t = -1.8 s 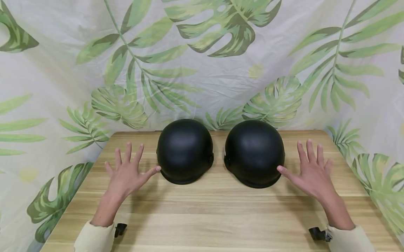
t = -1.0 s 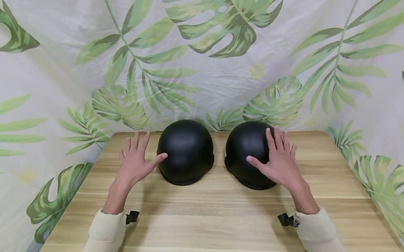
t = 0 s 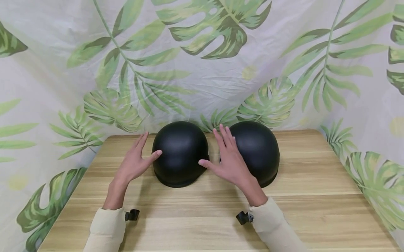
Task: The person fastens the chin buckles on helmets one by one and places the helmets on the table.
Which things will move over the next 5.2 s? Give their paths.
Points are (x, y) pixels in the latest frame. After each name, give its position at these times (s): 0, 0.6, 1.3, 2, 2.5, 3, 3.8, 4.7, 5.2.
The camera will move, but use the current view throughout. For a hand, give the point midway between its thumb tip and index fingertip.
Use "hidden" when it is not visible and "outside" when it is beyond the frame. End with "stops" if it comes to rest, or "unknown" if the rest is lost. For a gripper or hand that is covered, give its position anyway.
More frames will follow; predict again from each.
black helmet: (181, 153) (181, 153) (181, 153) (180, 153) (177, 152) (173, 151) (170, 150) stops
left hand: (147, 141) (145, 140) (147, 144) (149, 146) (147, 141) (144, 139) (144, 137) (138, 133) (139, 132)
right hand: (200, 144) (191, 143) (189, 144) unknown

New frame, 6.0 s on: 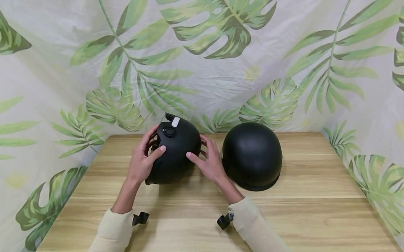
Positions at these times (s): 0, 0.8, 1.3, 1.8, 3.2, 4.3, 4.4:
left hand: (156, 135) (156, 134) (148, 138) (146, 140) (148, 144) (137, 142) (136, 142)
right hand: (187, 143) (187, 139) (197, 137) (200, 140) (205, 146) (177, 132) (170, 131)

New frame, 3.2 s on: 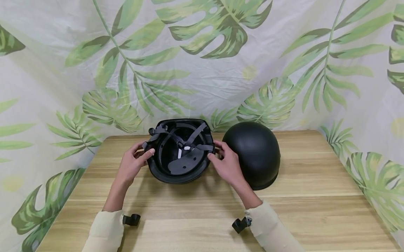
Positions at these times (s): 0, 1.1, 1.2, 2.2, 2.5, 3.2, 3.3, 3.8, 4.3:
left hand: (145, 145) (134, 142) (133, 143) (139, 144) (139, 143) (133, 134) (134, 133) (155, 127) (164, 134)
right hand: (203, 146) (175, 132) (167, 131) (151, 132) (152, 134) (176, 128) (178, 130) (184, 132) (183, 137)

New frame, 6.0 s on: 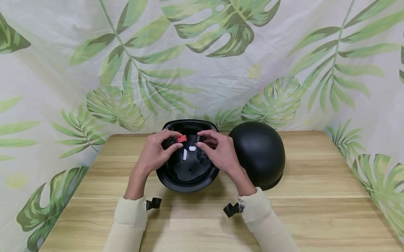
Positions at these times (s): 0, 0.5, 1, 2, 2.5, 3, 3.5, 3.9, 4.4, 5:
black helmet: (188, 155) (187, 153) (188, 153) (190, 154) (192, 154) (193, 154) (193, 154) (188, 152) (186, 152) (182, 147)
left hand: (175, 141) (174, 139) (177, 142) (180, 144) (180, 146) (179, 149) (177, 146) (163, 139) (156, 141) (147, 143)
right hand: (191, 139) (192, 140) (189, 141) (186, 143) (188, 145) (188, 149) (190, 148) (203, 141) (208, 146) (203, 143)

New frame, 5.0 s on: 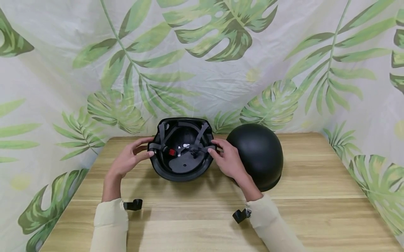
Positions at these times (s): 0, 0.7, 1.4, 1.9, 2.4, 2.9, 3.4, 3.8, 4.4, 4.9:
right hand: (203, 145) (199, 148) (199, 152) (199, 154) (198, 157) (196, 161) (197, 162) (191, 153) (167, 134) (164, 136)

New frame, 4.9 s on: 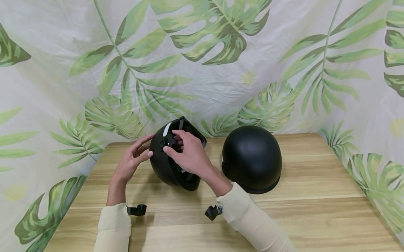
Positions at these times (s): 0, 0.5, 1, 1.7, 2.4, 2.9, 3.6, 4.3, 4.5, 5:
black helmet: (177, 153) (178, 154) (172, 150) (174, 150) (179, 150) (181, 152) (181, 157) (182, 161) stops
left hand: (146, 143) (147, 143) (143, 139) (146, 137) (150, 140) (151, 140) (155, 142) (159, 146) (159, 146) unknown
right hand: (162, 139) (164, 140) (177, 134) (189, 137) (199, 140) (201, 144) (196, 148) (194, 150) stops

